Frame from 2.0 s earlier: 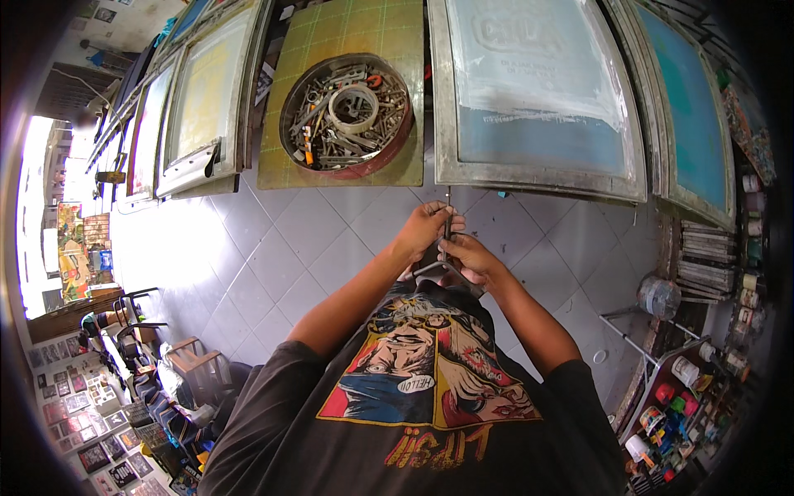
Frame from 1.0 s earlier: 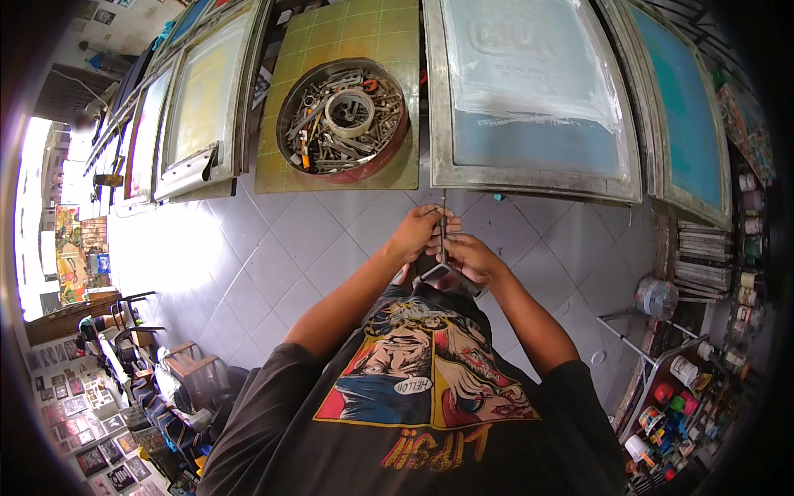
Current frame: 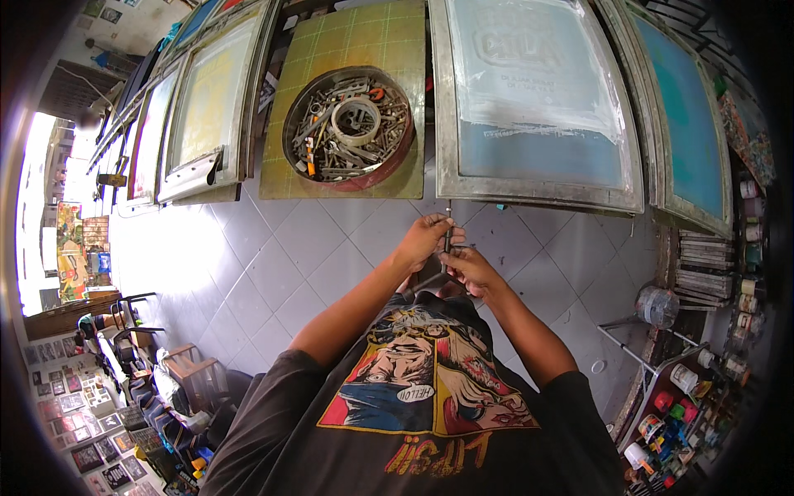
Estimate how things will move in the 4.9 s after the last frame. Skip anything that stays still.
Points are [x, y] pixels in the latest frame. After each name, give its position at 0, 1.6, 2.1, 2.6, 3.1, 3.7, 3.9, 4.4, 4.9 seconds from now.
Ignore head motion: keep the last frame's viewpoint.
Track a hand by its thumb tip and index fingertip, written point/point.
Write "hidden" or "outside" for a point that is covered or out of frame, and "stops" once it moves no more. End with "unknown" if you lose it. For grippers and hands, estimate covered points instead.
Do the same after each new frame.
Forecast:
Y-shaped metal socket wrench: [445, 273] [448, 275] [446, 274] [450, 275] [472, 284] [495, 299] [494, 300] [519, 315] [560, 320]
right hand: [443, 256]/[438, 260] [447, 257]/[443, 260] [447, 254]/[439, 259] [453, 254]/[444, 256] [477, 266]/[468, 267] [503, 283]/[495, 283] [503, 286]/[495, 285] [532, 306]/[527, 302] [569, 309]/[565, 307]

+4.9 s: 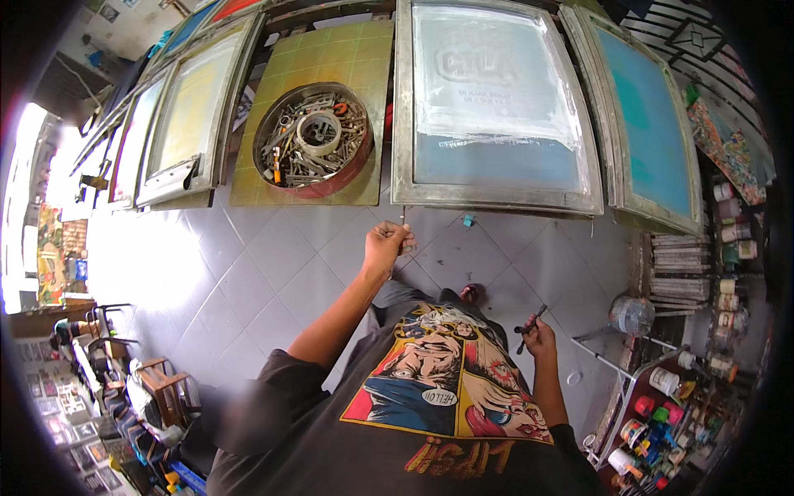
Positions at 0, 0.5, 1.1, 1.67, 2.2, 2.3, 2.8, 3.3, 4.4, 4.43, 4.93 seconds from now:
Y-shaped metal socket wrench: [527, 329] [550, 313] [547, 320] [547, 322] [549, 318] [550, 316] [549, 316] [546, 319] [547, 317] [546, 316] [569, 288]
right hand: [537, 317]/[532, 316] [556, 300]/[550, 299] [552, 306]/[546, 305] [553, 307]/[547, 307] [553, 303]/[546, 303] [553, 301]/[546, 302] [553, 301]/[546, 301] [550, 303]/[544, 304] [550, 301]/[544, 302] [549, 301]/[543, 302] [551, 266]/[531, 256]

